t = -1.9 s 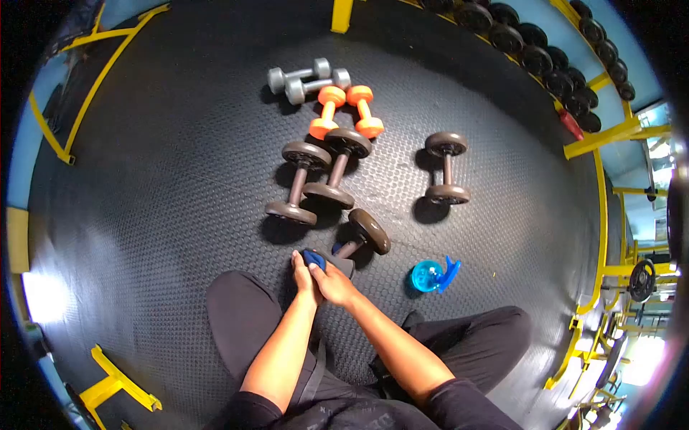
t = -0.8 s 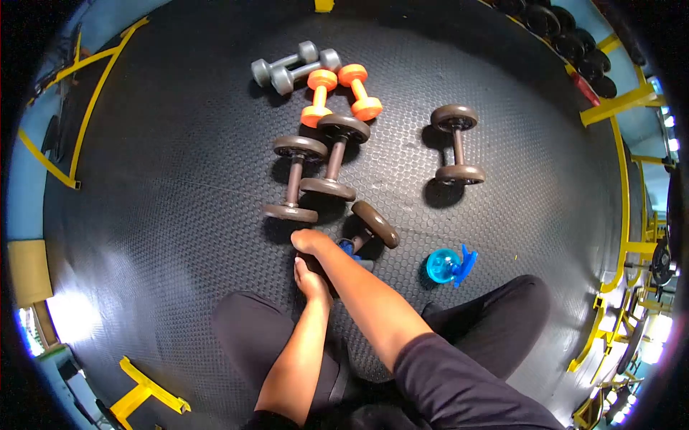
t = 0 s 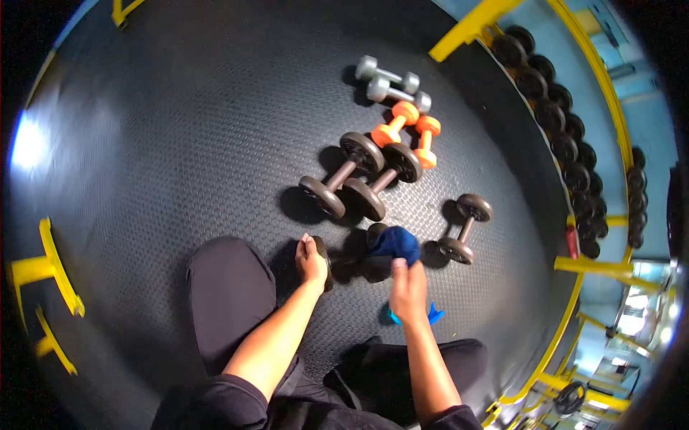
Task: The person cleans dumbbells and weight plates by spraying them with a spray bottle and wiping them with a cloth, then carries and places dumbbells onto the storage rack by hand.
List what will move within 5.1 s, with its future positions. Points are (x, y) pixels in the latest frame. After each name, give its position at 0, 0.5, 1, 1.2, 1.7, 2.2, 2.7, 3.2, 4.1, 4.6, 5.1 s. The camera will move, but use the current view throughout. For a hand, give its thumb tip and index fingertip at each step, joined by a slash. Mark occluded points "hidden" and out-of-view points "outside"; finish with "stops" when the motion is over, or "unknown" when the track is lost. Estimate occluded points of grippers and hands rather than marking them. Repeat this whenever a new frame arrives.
dark brown plate dumbbell: (349, 259) (350, 257) (350, 256) (350, 257) (354, 255) (350, 255) (354, 260) (352, 258) hidden hidden (668, 202)
blue and gray cloth: (393, 246) (367, 225) (374, 267) (366, 266) (334, 255) (350, 248) (336, 319) stops
left hand: (305, 238)/(306, 236) (307, 238)/(307, 234) (307, 238)/(307, 235) (308, 238)/(307, 235) (306, 238)/(307, 235) (307, 240)/(308, 236) (319, 242)/(310, 233) (327, 252)/(321, 232) unknown
right hand: (395, 263)/(400, 251) (365, 250)/(365, 243) (370, 287)/(368, 273) (364, 282)/(361, 266) (346, 271)/(341, 255) (355, 263)/(359, 246) (342, 273)/(349, 277) (360, 239)/(361, 252) unknown

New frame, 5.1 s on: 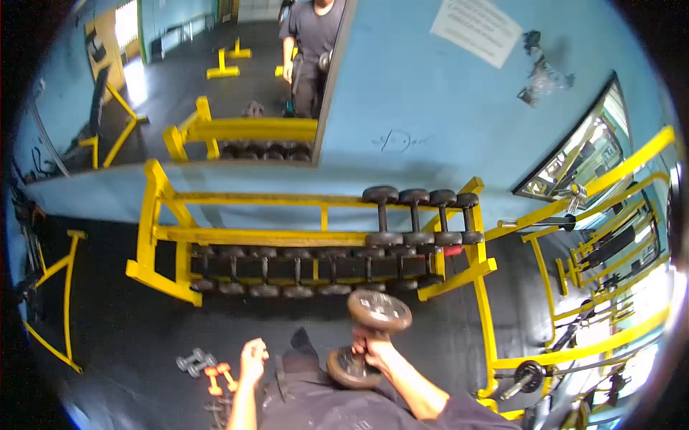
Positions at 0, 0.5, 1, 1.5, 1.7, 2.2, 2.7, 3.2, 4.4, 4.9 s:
dark brown plate dumbbell: (367, 341) (356, 229) (341, 215) (346, 223) stops
left hand: (260, 348)/(262, 343) (261, 318)/(258, 311) (286, 327)/(282, 326) (291, 321)/(287, 322) (292, 320)/(288, 321) (299, 346)/(292, 344) outside outside outside outside
right hand: (354, 328)/(363, 336) (347, 218)/(353, 223) (330, 206)/(337, 207) (335, 213)/(341, 214) (335, 213)/(341, 214) (339, 209)/(339, 213) (297, 286)/(297, 292) (282, 411)/(286, 408) outside (276, 422)/(282, 411)

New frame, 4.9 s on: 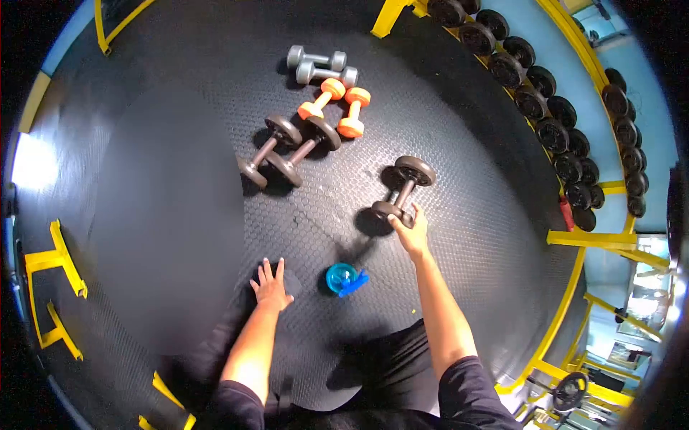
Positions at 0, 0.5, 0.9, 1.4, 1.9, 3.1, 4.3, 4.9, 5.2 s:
dark brown plate dumbbell: (404, 192) (404, 191) (400, 191) (349, 224) (356, 219) stops
blue and gray cloth: (285, 283) (282, 255) (290, 261) (300, 259) (311, 265) (303, 275) (332, 246) (349, 254) (362, 248)
blue spray bottle: (344, 279) (344, 279) (344, 279) (344, 279) (344, 279) (367, 291) (424, 237) stops
left hand: (291, 299)/(280, 261) (297, 267)/(290, 243) (296, 277)/(286, 249) (305, 276)/(299, 247) (315, 292)/(309, 257) (310, 302)/(305, 272) (351, 260)/(328, 240) (387, 274)/(380, 240) (391, 239)/(393, 195)
right hand: (390, 219)/(409, 209) (388, 222)/(399, 201) (378, 216)/(389, 203) (368, 200)/(358, 212) (384, 250)/(382, 238) (365, 267)/(362, 267) (425, 230)/(434, 231) (382, 308)/(406, 266) (378, 263)/(373, 268)

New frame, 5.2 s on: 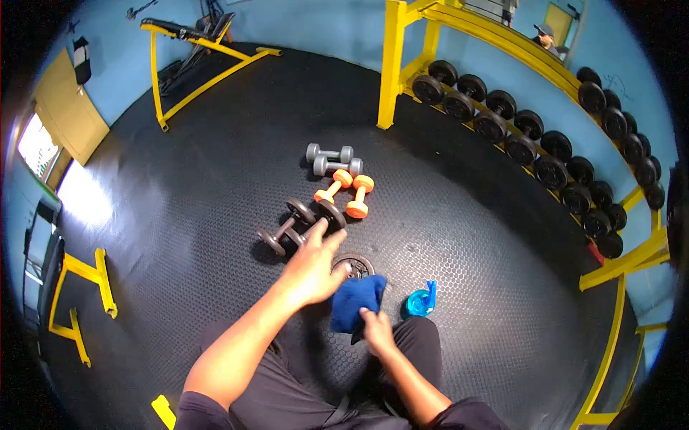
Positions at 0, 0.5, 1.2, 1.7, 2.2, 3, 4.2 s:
dark brown plate dumbbell: (353, 270) (353, 270) (336, 284) (354, 279) (345, 275) (344, 281) (336, 274)
blue and gray cloth: (356, 304) (380, 282) (352, 265) (364, 291) (345, 266) (341, 254) (341, 272)
left hand: (344, 267)/(342, 232) (307, 248)/(302, 220) (307, 248)/(299, 225) (328, 245)/(320, 255) (309, 238)/(312, 252) (323, 243)/(315, 255) (318, 217)/(310, 217)
right hand: (362, 311)/(359, 317) (352, 311)/(365, 289) (339, 278)/(354, 261) (359, 314)/(371, 294) (322, 294)/(329, 275) (328, 262)/(337, 253) (327, 312)/(331, 304)

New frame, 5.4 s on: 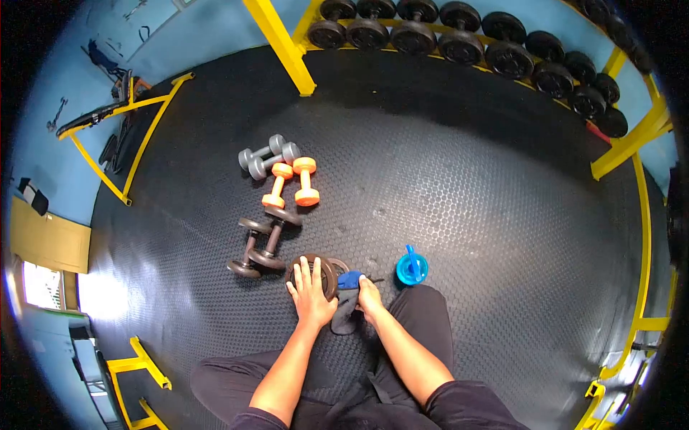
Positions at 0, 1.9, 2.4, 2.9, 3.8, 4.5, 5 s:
blue and gray cloth: (348, 299) (320, 297) (362, 316) (475, 313) (421, 329) (426, 337) (450, 315)
blue spray bottle: (411, 268) (411, 268) (411, 268) (414, 266) (340, 342) (357, 345) (391, 280)
left hand: (333, 300)/(315, 260) (330, 316)/(331, 303) (381, 312)/(379, 295) (422, 278)/(400, 244) (331, 328)/(322, 318) (342, 331)/(333, 326) (394, 282)/(376, 260)
right hand: (363, 276)/(353, 280) (300, 317)/(299, 313) (379, 287)/(375, 287) (506, 298)/(480, 293) (448, 312)/(420, 312) (451, 323)/(424, 320) (473, 315)/(454, 301)

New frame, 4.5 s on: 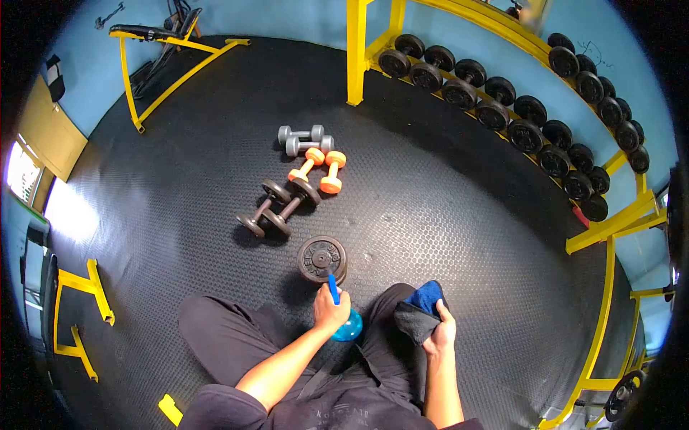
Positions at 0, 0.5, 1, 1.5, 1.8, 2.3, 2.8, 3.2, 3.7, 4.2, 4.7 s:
blue and gray cloth: (420, 310) (440, 298) (443, 283) (369, 272) (346, 252) (321, 248) (324, 247) (328, 280) (334, 273) (326, 254) (353, 260)
blue spray bottle: (344, 318) (387, 271) stops
left hand: (344, 295)/(335, 290) (393, 269)/(384, 246) (376, 272)/(389, 258) (299, 253)/(294, 250) (302, 258)/(295, 260) (296, 251)/(301, 266) (276, 236)/(287, 253) (298, 251)/(298, 252) (288, 229)/(284, 227) (289, 224)/(282, 219) (323, 288)/(324, 247)
right hand: (443, 300)/(421, 296) (458, 301)/(444, 289) (456, 292)/(442, 277) (349, 292)/(362, 270) (328, 270)/(339, 246) (310, 289)/(306, 262) (304, 272)/(294, 251) (344, 255)/(345, 254) (304, 234)/(314, 240) (320, 292)/(317, 282) (361, 275)/(365, 267)

